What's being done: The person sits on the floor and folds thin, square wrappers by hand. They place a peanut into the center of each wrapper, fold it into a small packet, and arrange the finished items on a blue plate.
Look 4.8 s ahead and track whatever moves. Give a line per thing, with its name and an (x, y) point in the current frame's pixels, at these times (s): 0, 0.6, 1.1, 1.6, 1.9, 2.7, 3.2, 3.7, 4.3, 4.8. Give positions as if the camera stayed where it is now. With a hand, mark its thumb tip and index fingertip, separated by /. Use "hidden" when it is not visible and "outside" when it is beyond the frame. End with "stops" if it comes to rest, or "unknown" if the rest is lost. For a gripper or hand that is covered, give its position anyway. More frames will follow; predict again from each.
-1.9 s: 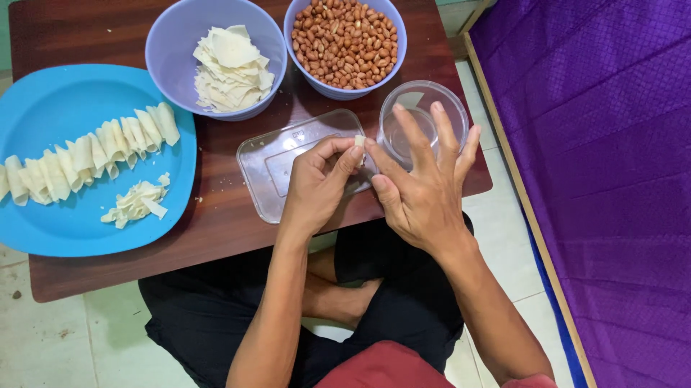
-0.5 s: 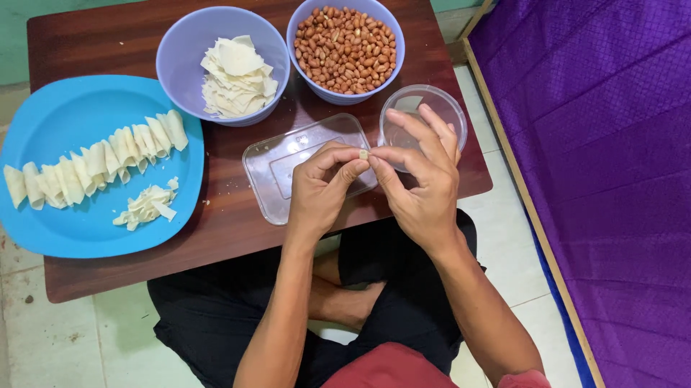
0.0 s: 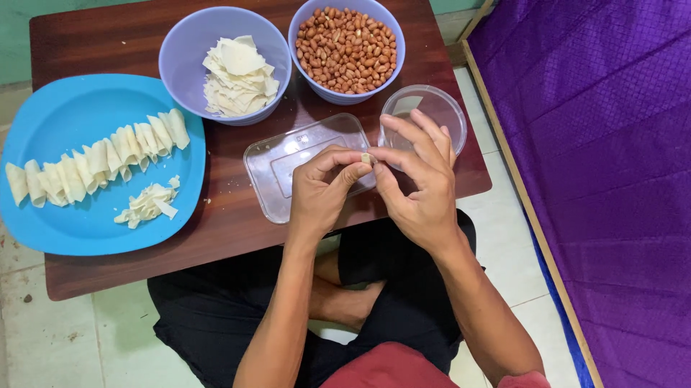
small rolled wrapper packet: (366, 158) (365, 162) (364, 164) (367, 159) (365, 157) (354, 152) (254, 181) (89, 248) (185, 234) (183, 252)
left hand: (369, 162)/(368, 154) (368, 161)/(373, 154) (368, 162)/(371, 153) (369, 162)/(365, 155) (370, 162)/(364, 155) (365, 156)/(357, 152) (269, 183)/(260, 182) (105, 245)/(102, 245) (209, 229)/(202, 226) (196, 254)/(191, 248)
right hand: (376, 164)/(368, 153) (380, 165)/(375, 161) (372, 168)/(373, 164) (373, 169)/(372, 167) (375, 169)/(369, 164) (389, 151)/(384, 148) (314, 156)/(305, 155) (172, 226)/(165, 226) (203, 245)/(179, 231) (192, 260)/(161, 240)

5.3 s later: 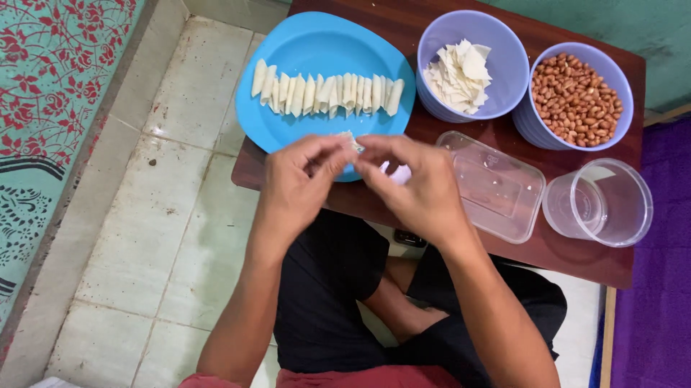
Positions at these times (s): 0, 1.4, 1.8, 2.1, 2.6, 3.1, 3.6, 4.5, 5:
thin square wrapper: hidden hidden hidden hidden (489, 71) (537, 172) (517, 196) (499, 205) (505, 202)
left hand: (354, 149)/(353, 145) (441, 108)/(439, 114) (491, 91)/(485, 68) (483, 81)/(487, 57) (505, 67)/(498, 70) (527, 168)/(534, 154) (508, 198)/(511, 182) (513, 188)/(517, 188) (514, 191)/(515, 191)
right hand: (357, 168)/(356, 142) (503, 123)/(530, 86) (508, 140)/(533, 110) (512, 140)/(532, 112) (519, 133)/(535, 104) (529, 183)/(567, 157) (532, 199)/(554, 174) (506, 196)/(526, 173) (507, 197)/(531, 177)

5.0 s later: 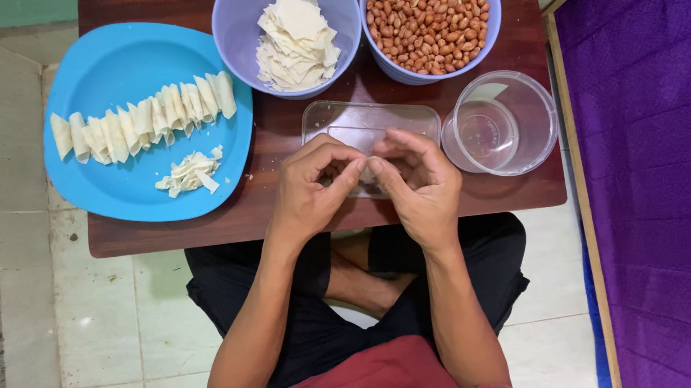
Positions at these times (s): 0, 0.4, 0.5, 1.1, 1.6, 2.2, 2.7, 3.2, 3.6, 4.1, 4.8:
thin square wrapper: (366, 172) (379, 176) (377, 175) (373, 177) (369, 175) (365, 175) (377, 175) (366, 173) (357, 184) (363, 188) (365, 181)
left hand: (363, 160)/(365, 159) (375, 167)/(376, 164) (373, 166)/(376, 164) (370, 170)/(369, 164) (366, 167)/(365, 162) (364, 163)/(365, 158) (345, 168)/(367, 126) (365, 164)/(359, 146) (368, 165)/(363, 165) (369, 169)/(356, 173) (365, 162)/(363, 159)
right hand: (373, 162)/(391, 129) (380, 159)/(393, 127) (378, 160)/(394, 124) (379, 166)/(407, 117) (377, 162)/(401, 115) (377, 164)/(398, 128) (406, 164)/(415, 124) (378, 168)/(411, 120) (366, 172)/(392, 130) (366, 174)/(388, 133) (376, 166)/(398, 125)

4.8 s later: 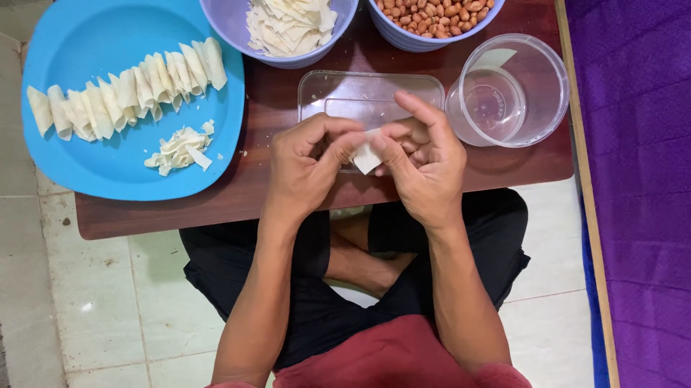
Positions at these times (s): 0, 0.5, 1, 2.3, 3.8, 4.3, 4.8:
thin square wrapper: (367, 154) (369, 148) (369, 151) (361, 126) (366, 123) (362, 121) (367, 125)
left hand: (368, 133)/(365, 130) (358, 132)/(360, 134) (365, 133)/(356, 143) (348, 116)/(340, 82) (361, 128)/(351, 86) stops
right hand: (379, 138)/(402, 94) (381, 134)/(401, 97) (379, 136)/(398, 98) (380, 117)/(384, 95) (387, 121)/(408, 70) (383, 124)/(421, 68) (384, 125)/(414, 70)

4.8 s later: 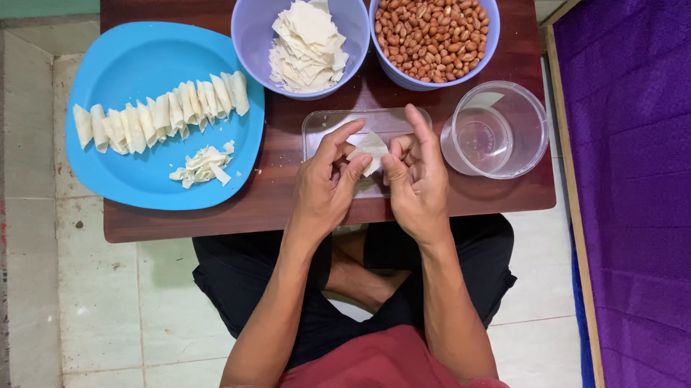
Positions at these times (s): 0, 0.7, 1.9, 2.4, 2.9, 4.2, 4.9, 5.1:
left hand: (367, 157)/(359, 122) (340, 150)/(338, 123) (380, 1)/outside outside outside outside (392, 1)/outside (393, 1)/outside
right hand: (385, 154)/(412, 109) (383, 157)/(406, 111) (395, 55)/(393, 8) (436, 23)/(425, 6) (441, 28)/(426, 30) (415, 41)/(408, 35) (398, 41)/(394, 23) (399, 42)/(393, 31)

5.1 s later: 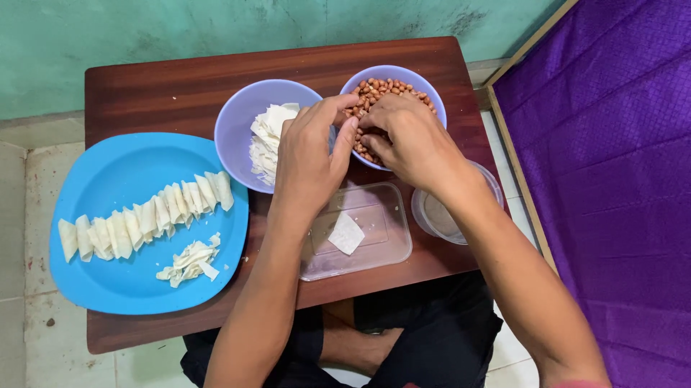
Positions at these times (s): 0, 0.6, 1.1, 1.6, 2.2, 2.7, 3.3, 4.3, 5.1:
reddish-brown peanut: hidden (366, 219) (351, 255) hidden hidden hidden hidden hidden hidden
left hand: (355, 120)/(359, 99) (360, 164)/(372, 146) (348, 257)/(346, 253) (346, 256)/(346, 253) (345, 253)/(345, 252) (344, 253)/(346, 249) (341, 248)/(336, 246) (339, 240)/(337, 240) (337, 238)/(335, 235)
right hand: (365, 139)/(358, 130) (374, 227)/(366, 218) (357, 258)/(352, 253) (356, 258)/(346, 248) (352, 252)/(351, 249) (352, 253)/(350, 250) (347, 244)/(347, 241) (348, 242)/(348, 244) (344, 235)/(347, 238)

